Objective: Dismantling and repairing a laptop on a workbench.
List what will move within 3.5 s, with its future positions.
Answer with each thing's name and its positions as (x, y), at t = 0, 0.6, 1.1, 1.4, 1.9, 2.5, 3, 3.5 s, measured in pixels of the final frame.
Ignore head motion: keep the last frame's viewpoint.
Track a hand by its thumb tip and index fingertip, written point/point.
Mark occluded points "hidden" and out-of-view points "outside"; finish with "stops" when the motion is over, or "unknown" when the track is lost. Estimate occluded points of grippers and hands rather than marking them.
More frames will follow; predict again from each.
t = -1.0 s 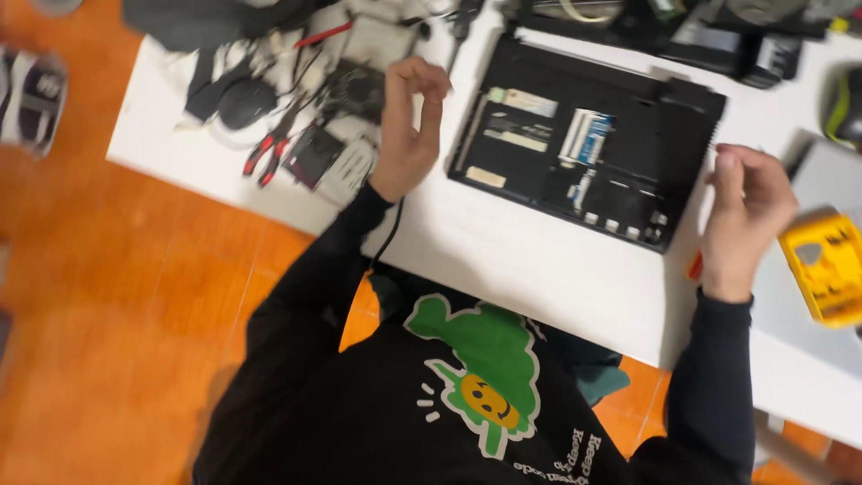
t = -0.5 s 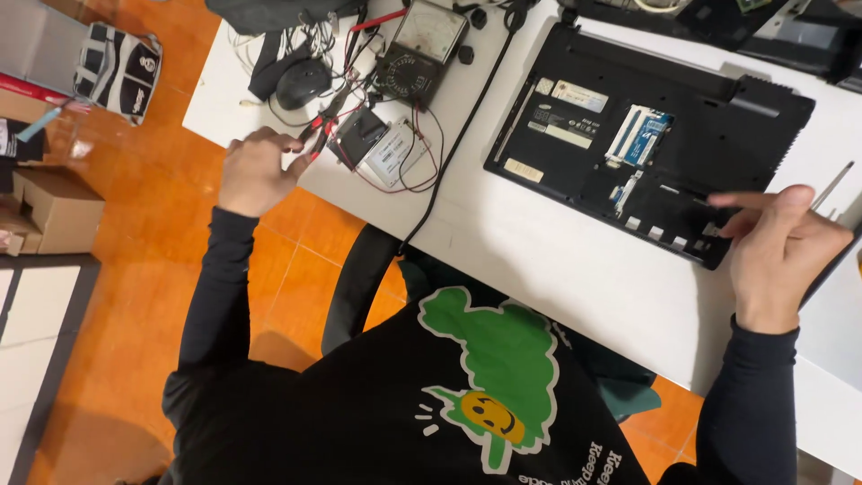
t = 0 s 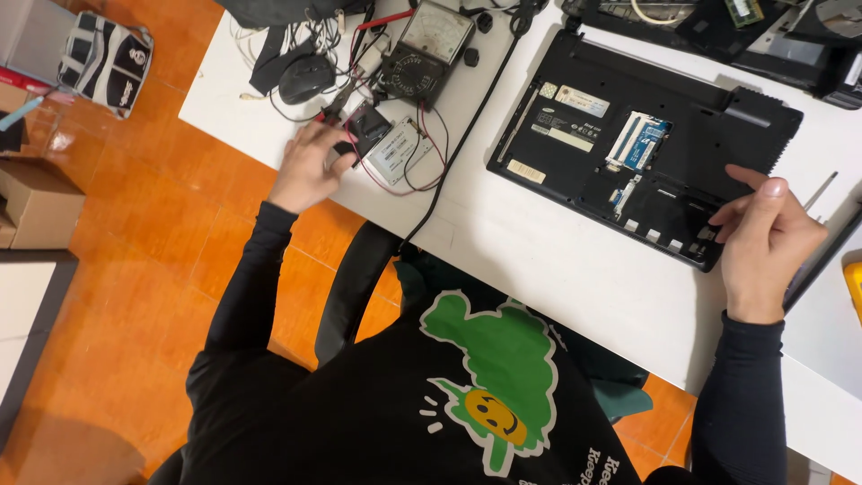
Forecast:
black 2.5-inch SSD drive: (364, 132) (375, 129) (382, 130) (381, 137) (386, 137) (386, 150) (335, 142) (558, 131)
left hand: (353, 161)/(347, 140) (403, 169)/(361, 116) (406, 162)/(372, 104) (390, 140)/(383, 116) (399, 147)/(384, 132) (403, 152)/(373, 113) (346, 142)/(337, 115) (571, 129)/(563, 84)
right hand: (774, 183)/(726, 185) (775, 174)/(732, 179) (760, 175)/(723, 176) (760, 171)/(726, 172) (752, 168)/(724, 173) (747, 177)/(723, 178) (748, 180)/(719, 180) (793, 179)/(757, 171)

